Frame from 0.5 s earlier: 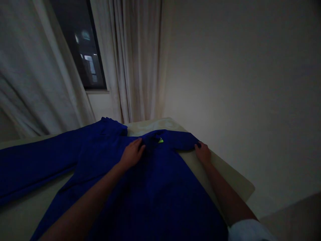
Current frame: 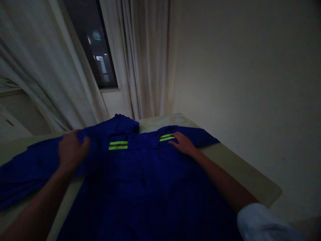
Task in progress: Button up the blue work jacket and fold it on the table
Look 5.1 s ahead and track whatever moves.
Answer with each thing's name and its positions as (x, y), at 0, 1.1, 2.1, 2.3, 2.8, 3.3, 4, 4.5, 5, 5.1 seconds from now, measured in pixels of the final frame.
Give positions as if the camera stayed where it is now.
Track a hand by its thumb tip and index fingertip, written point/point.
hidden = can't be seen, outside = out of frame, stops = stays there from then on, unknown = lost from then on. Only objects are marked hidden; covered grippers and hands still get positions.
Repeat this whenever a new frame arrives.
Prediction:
blue work jacket with reflective stripes: (148, 184) (146, 177) (147, 186) (147, 190) (144, 196) (145, 196) (144, 181) (145, 177) (147, 176) (148, 175)
left hand: (100, 141)/(98, 137) (125, 153)/(128, 148) (135, 152)/(137, 150) (137, 179)/(141, 166) outside/(154, 228) outside/(156, 228) (182, 222)/(190, 204) (171, 203)/(176, 190) (139, 147)/(140, 140) (140, 147)/(140, 140)
right hand: (170, 141)/(170, 136) (141, 137)/(143, 137) outside/(141, 221) outside/(167, 228) outside outside (138, 148)/(139, 142) (144, 136)/(144, 135) stops

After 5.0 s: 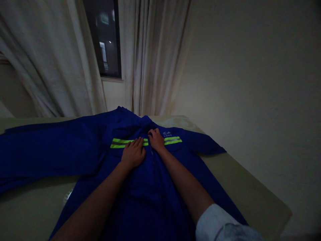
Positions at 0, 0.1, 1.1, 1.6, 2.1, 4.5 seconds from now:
blue work jacket with reflective stripes: (148, 179) (149, 179) (149, 184) (156, 196) (155, 208) (145, 195)
left hand: (144, 147)/(144, 138) (145, 147)/(144, 138) (147, 144)/(146, 136) (147, 144)/(146, 136) outside unknown
right hand: (149, 135)/(149, 133) (149, 135)/(149, 134) (159, 176)/(157, 176) outside outside (166, 178)/(163, 176)

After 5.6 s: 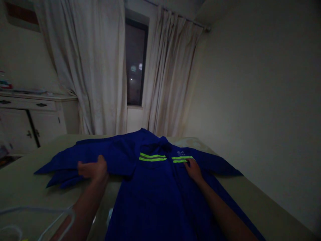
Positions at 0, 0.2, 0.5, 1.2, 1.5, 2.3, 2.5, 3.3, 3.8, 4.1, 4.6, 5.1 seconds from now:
blue work jacket with reflective stripes: (163, 194) (164, 192) (164, 191) (169, 193) (168, 191) (159, 182) (161, 186) (166, 187) (166, 187) stops
right hand: (185, 162)/(184, 160) (185, 163)/(184, 161) (185, 163)/(184, 162) (187, 157)/(185, 160) (183, 176)/(184, 171) (163, 150)/(165, 144) (168, 143)/(168, 141) (174, 139)/(173, 141) (171, 145)/(169, 141) (168, 147)/(167, 141) (173, 147)/(171, 141) (179, 144)/(176, 141)

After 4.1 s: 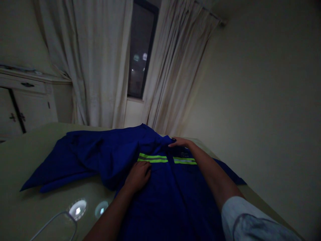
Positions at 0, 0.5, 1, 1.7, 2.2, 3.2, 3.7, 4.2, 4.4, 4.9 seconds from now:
blue work jacket with reflective stripes: (167, 194) (167, 196) (166, 196) (166, 197) (165, 199) (170, 211) (164, 209) (171, 209) (174, 208) (172, 210)
left hand: (150, 170)/(152, 167) (150, 170)/(152, 168) (149, 170)/(152, 167) (149, 170)/(152, 167) (149, 170)/(151, 167) (149, 170)/(152, 164) (105, 151)/(93, 144) (156, 137)/(151, 137) (183, 164)/(183, 148) (165, 175)/(163, 162)
right hand: (170, 148)/(169, 141) (176, 148)/(174, 142) (183, 146)/(179, 142) (182, 152)/(180, 146) (173, 149)/(174, 144) (176, 164)/(175, 160) (223, 172)/(229, 174) (225, 175)/(231, 174) (229, 176)/(236, 177) (222, 171)/(227, 175)

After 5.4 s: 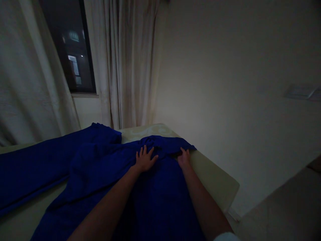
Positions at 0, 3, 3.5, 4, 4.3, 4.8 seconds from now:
blue work jacket with reflective stripes: (135, 189) (116, 206) (81, 203) (105, 168) (153, 177) (165, 160)
dark blue work jacket: (45, 165) (45, 165) (45, 165) (45, 165) (45, 165) outside
right hand: (180, 147)/(182, 146) (185, 193)/(189, 180) (173, 125)/(172, 122) (155, 164)/(148, 160) (168, 144)/(165, 141) (154, 166)/(149, 158)

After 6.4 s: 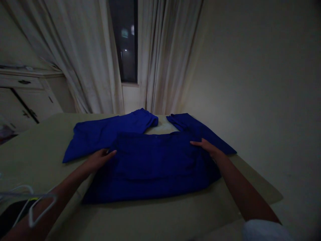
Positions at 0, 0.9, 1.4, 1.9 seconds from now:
dark blue work jacket: (155, 166) (160, 135) (164, 166) (152, 161)
left hand: (117, 150)/(111, 154) (111, 137)/(116, 136) (141, 172)/(143, 157) (145, 173)/(147, 159)
right hand: (190, 142)/(189, 139) (224, 137)/(216, 136) (186, 139)/(187, 139) (167, 111)/(167, 111)

